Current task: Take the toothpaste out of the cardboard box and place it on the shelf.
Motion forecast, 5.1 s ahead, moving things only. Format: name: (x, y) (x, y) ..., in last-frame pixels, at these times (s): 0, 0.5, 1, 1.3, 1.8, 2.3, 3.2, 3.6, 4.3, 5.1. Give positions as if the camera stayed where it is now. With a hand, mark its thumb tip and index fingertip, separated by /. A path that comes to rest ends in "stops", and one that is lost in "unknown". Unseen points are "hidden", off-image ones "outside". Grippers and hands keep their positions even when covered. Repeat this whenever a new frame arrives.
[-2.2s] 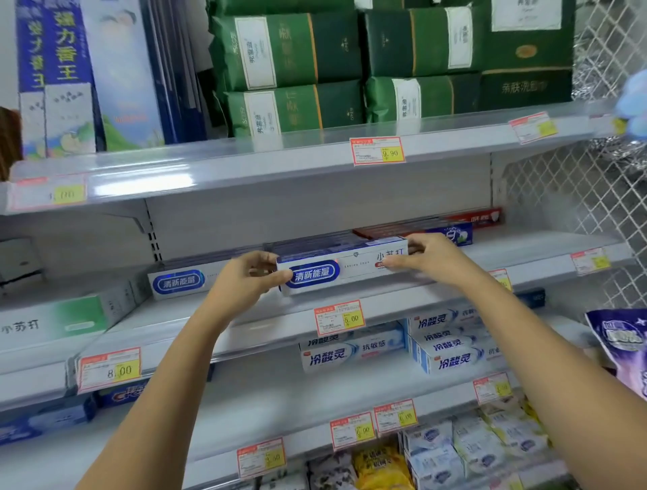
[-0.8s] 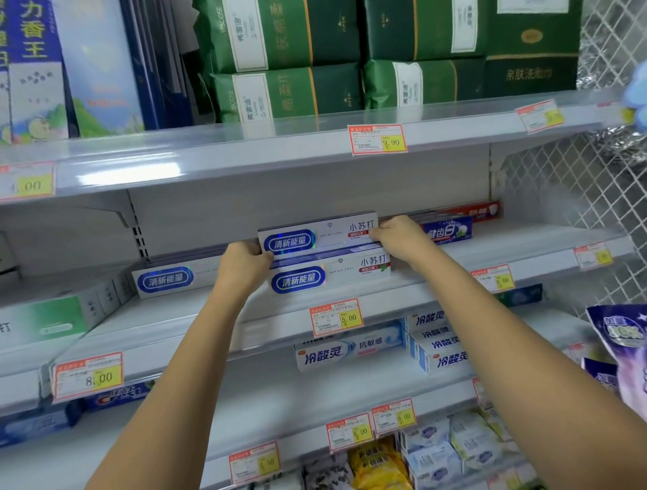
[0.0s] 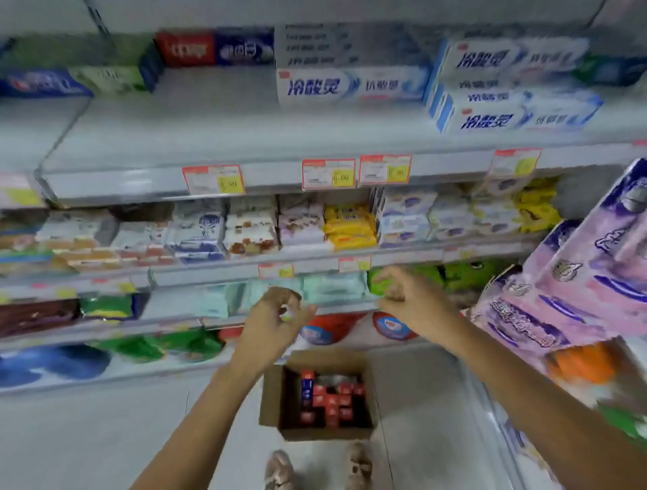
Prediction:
red and blue toothpaste box: hidden hidden hidden hidden (338, 380) (346, 392) (260, 381) (199, 378) (285, 341) (479, 308)
red toothpaste box: hidden (357, 395) (357, 395) (353, 395) (354, 387) (363, 388) (315, 341) (289, 331) (383, 305) (474, 213)
left hand: (318, 309)/(295, 320) (295, 388)/(291, 393) (290, 406)/(286, 390) (292, 417)/(290, 399) (290, 417)/(291, 403) (325, 404)/(325, 407) (262, 349)/(294, 344) (234, 318)/(259, 316) (324, 327)/(329, 306) (469, 322)/(428, 258)
right hand: (377, 302)/(375, 286) (354, 381)/(353, 378) (346, 402)/(337, 376) (345, 394)/(333, 383) (345, 387)/(338, 380) (351, 379)/(353, 369) (301, 385)/(297, 387) (271, 424)/(248, 411) (355, 395)/(354, 350) (590, 282)/(507, 229)

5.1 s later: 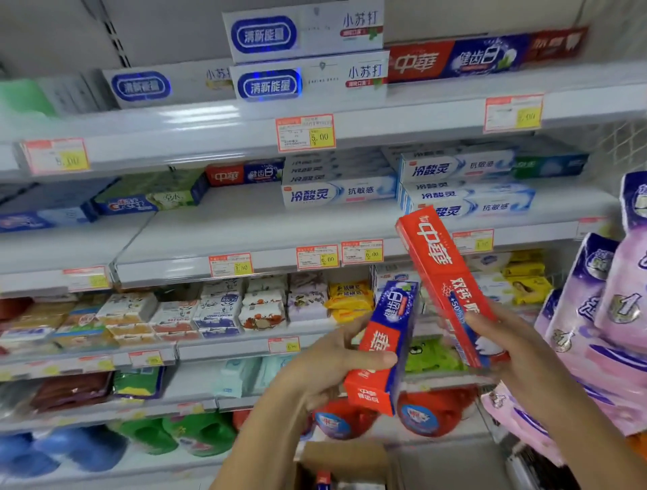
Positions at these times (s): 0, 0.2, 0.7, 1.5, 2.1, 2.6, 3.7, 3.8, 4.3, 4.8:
red and blue toothpaste box: (384, 346) (308, 262) (221, 210) (233, 195) (233, 187) (239, 178) stops
red toothpaste box: (451, 286) (423, 241) (341, 177) (344, 187) (344, 183) (344, 185) (360, 211) (382, 205) (626, 6) outside
left hand: (398, 366)/(392, 322) (303, 290)/(296, 251) (209, 213)/(215, 194) (228, 198)/(225, 176) (265, 202)/(252, 171) (256, 199)/(248, 169) (316, 230)/(315, 184) (348, 235)/(344, 178) (635, 22)/outside (502, 64)/(486, 18)
right hand: (479, 328)/(450, 295) (438, 266)/(438, 248) (357, 197)/(370, 173) (354, 202)/(370, 180) (356, 202)/(372, 179) (356, 202)/(373, 178) (392, 228)/(390, 196) (423, 222)/(416, 188) (618, 59)/outside (610, 12)/outside

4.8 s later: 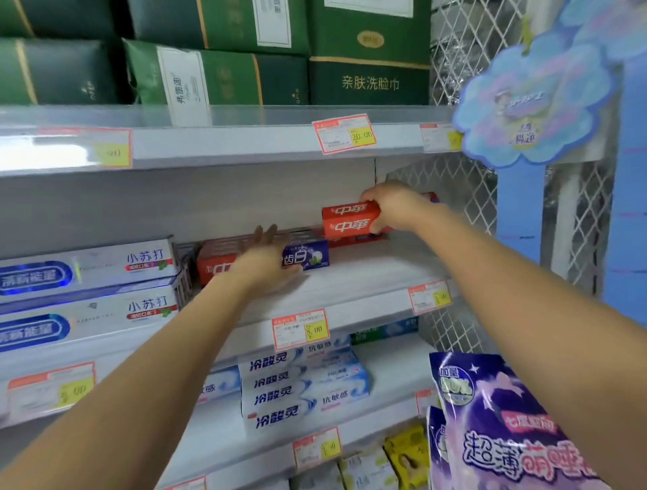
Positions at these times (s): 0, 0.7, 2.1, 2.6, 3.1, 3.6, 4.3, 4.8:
red toothpaste box: (376, 216) (356, 236) (352, 237) (343, 245) stops
left hand: (304, 268)/(288, 231) (291, 267)/(283, 235) (283, 269)/(280, 237) (294, 243)/(294, 243) outside outside outside outside
right hand: (370, 231)/(361, 207) (354, 237)/(339, 228) (332, 232)/(321, 227) (315, 218)/(323, 230) outside outside outside outside

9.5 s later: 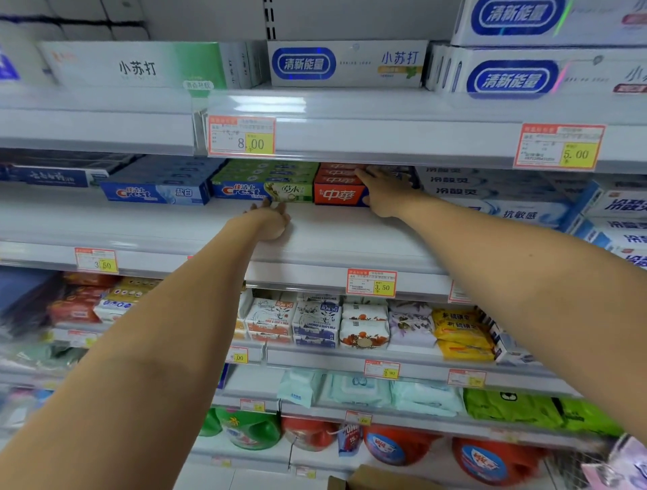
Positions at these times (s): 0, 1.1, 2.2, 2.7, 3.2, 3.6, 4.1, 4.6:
pair of red and blue toothpaste boxes: (364, 188) hidden hidden hidden hidden hidden (379, 196) (379, 196)
pair of red toothpaste boxes: hidden outside outside outside outside outside (401, 488) (433, 427)
left hand: (285, 213)/(278, 199) outside outside outside outside outside outside/(403, 451) (412, 395)/(407, 395)
right hand: (363, 197)/(359, 167) outside outside outside outside outside/(395, 487) (447, 488)/(415, 442) (471, 446)/(445, 403)

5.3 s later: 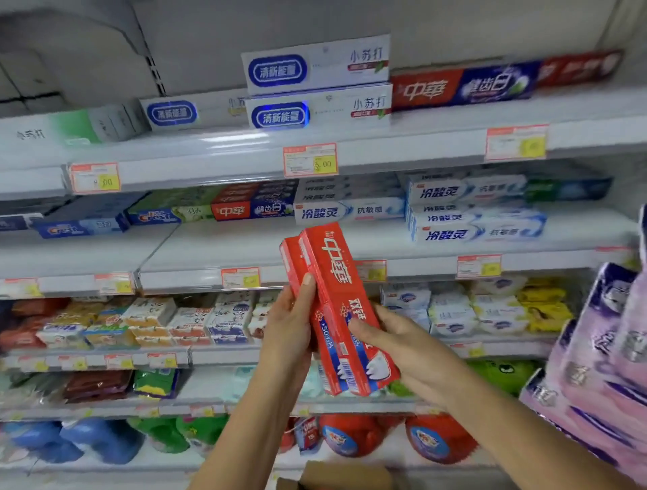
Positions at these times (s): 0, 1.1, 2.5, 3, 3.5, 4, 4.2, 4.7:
pair of red toothpaste boxes: (339, 310) (646, 40) (577, 56) hidden hidden hidden hidden hidden
left hand: (311, 276)/(327, 277) (503, 95)/(498, 76) (528, 59)/(525, 47) (343, 351)/(331, 367) outside outside outside outside
right hand: (348, 325)/(339, 311) outside outside/(583, 9) (355, 340)/(366, 332) outside/(336, 486) outside outside outside

